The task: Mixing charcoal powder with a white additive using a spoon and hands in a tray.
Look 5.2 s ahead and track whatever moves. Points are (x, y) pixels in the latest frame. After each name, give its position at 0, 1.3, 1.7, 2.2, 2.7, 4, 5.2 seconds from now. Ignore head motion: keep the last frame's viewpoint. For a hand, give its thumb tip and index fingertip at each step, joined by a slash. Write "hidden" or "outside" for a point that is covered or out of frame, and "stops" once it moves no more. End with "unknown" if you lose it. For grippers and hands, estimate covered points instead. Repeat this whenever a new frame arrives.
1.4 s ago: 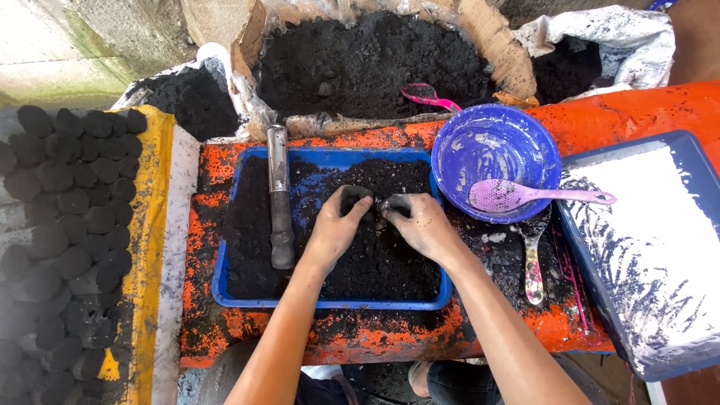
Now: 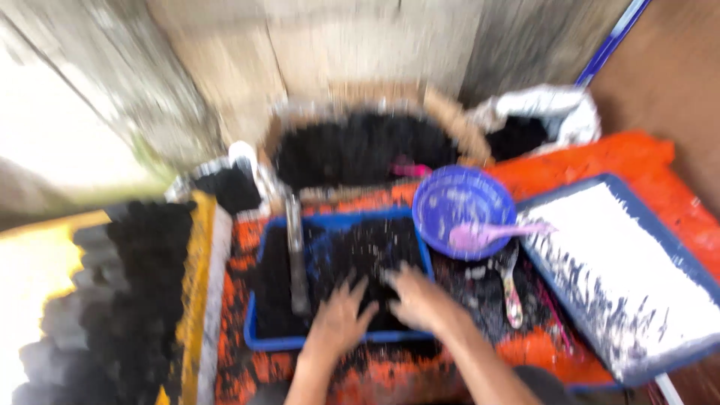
black charcoal powder mixture: (369, 276) (381, 286) (374, 296) (365, 293) (365, 285) (369, 294) (359, 280)
left hand: (376, 305)/(366, 276) (364, 305)/(380, 289) (348, 305)/(355, 274) (403, 351)/(369, 291) (375, 315)/(399, 295) (409, 336)/(400, 288) (370, 301)/(347, 267)
right hand: (392, 309)/(386, 275) (399, 338)/(398, 312) (400, 344)/(402, 307) (386, 316)/(403, 285) (401, 310)/(417, 282) (395, 318)/(399, 288) (371, 298)/(364, 267)

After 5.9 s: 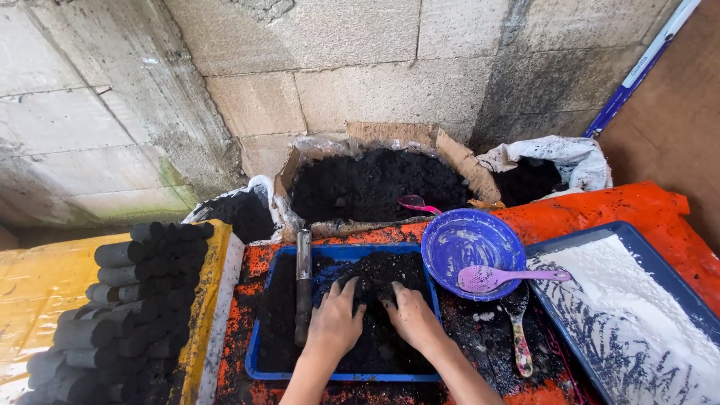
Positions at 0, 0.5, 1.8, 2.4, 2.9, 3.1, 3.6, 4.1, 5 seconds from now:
left hand: (363, 307)/(354, 277) (365, 295)/(363, 274) (382, 287)/(385, 273) (376, 293)/(382, 285) (378, 284)/(373, 293) (376, 290)/(381, 280) (369, 320)/(365, 287) (369, 327)/(369, 300) (361, 307)/(360, 288)
right hand: (383, 300)/(385, 288) (385, 305)/(393, 274) (396, 270)/(397, 270) (395, 293)/(398, 285) (393, 293)/(398, 276) (397, 293)/(400, 274) (394, 313)/(385, 283) (390, 298)/(399, 300) (391, 296)/(387, 276)

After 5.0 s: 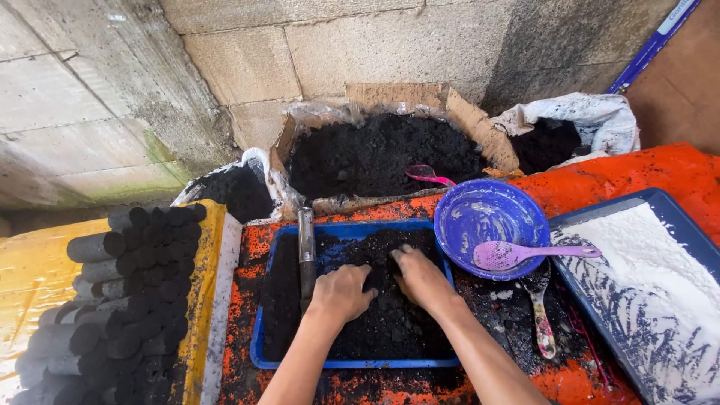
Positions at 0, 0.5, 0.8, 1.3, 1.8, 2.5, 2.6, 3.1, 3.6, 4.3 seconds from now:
left hand: (370, 293)/(367, 272) (391, 314)/(387, 299) (381, 300)/(377, 287) (385, 307)/(385, 275) (384, 277)/(375, 275) (414, 332)/(399, 289) (405, 325)/(398, 294) (396, 290)/(392, 283) (378, 311)/(385, 286) (382, 318)/(386, 288)
right hand: (401, 279)/(397, 257) (391, 295)/(394, 273) (386, 295)/(395, 280) (410, 292)/(402, 269) (391, 305)/(386, 278) (405, 282)/(412, 285) (406, 272)/(417, 281) (414, 288)/(411, 265) (400, 311)/(408, 304) (402, 307)/(404, 303)

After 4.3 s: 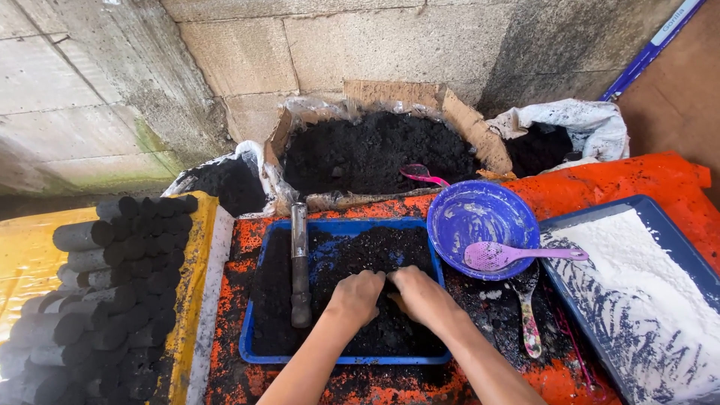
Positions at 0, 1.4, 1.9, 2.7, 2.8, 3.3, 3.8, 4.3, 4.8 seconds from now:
left hand: (373, 313)/(377, 283) (377, 292)/(374, 264) (385, 280)/(373, 282) (368, 282)/(362, 279) (373, 275)/(361, 275) (371, 272)/(362, 273) (377, 290)/(382, 263) (379, 289)/(376, 255) (382, 286)/(382, 267)
right hand: (392, 303)/(394, 299) (395, 278)/(396, 259) (398, 287)/(402, 271) (394, 297)/(391, 283) (396, 288)/(398, 275) (391, 281)/(398, 270) (396, 274)/(399, 259) stops

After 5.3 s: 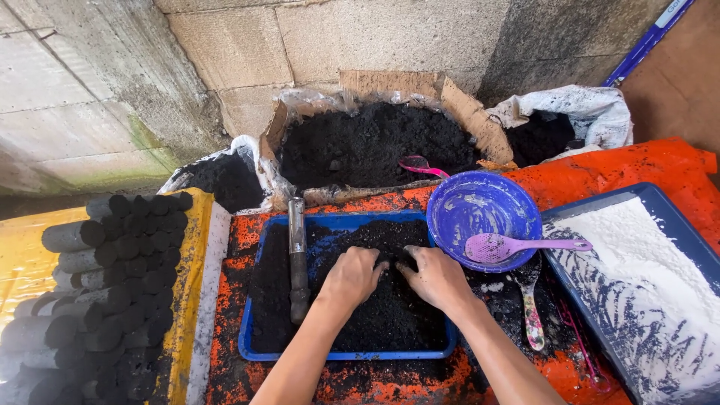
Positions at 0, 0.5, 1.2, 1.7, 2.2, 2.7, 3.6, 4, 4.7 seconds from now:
black charcoal powder mixture: (385, 286) (384, 287) (383, 286) (383, 286) (386, 285) (385, 286) (386, 286) (383, 286) (370, 286)
left hand: (381, 269)/(376, 263) (378, 274)/(373, 265) (367, 283)/(359, 275) (367, 269)/(365, 253) (385, 284)/(383, 265) (388, 248)/(376, 264) (383, 288)/(386, 273) (384, 286)/(381, 274) (372, 271)/(366, 255)
right hand: (400, 271)/(402, 253) (399, 276)/(400, 248) (379, 270)/(383, 266) (398, 264)/(398, 258) (398, 272)/(400, 255) (397, 274)/(400, 256) (398, 267)/(399, 251) (392, 271)/(393, 252) (371, 312)/(371, 285)

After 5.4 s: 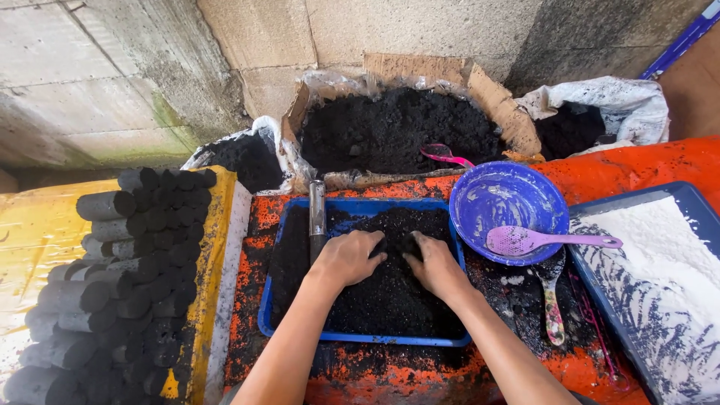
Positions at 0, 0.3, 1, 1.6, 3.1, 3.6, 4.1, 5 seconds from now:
black charcoal powder mixture: (391, 271) (392, 270) (394, 273) (393, 271) (404, 272) stops
left hand: (381, 253)/(381, 237) (380, 255)/(380, 237) (381, 300)/(368, 254) (379, 255)/(373, 255) (412, 260)/(398, 259) (406, 255)/(401, 257) (421, 305)/(413, 253) (402, 265)/(397, 261)
right hand: (407, 257)/(412, 233) (404, 246)/(410, 241) (406, 249)/(405, 236) (411, 266)/(415, 237) (425, 258)/(426, 241) (419, 258)/(420, 238) (420, 242)/(431, 220) (437, 283)/(428, 259)

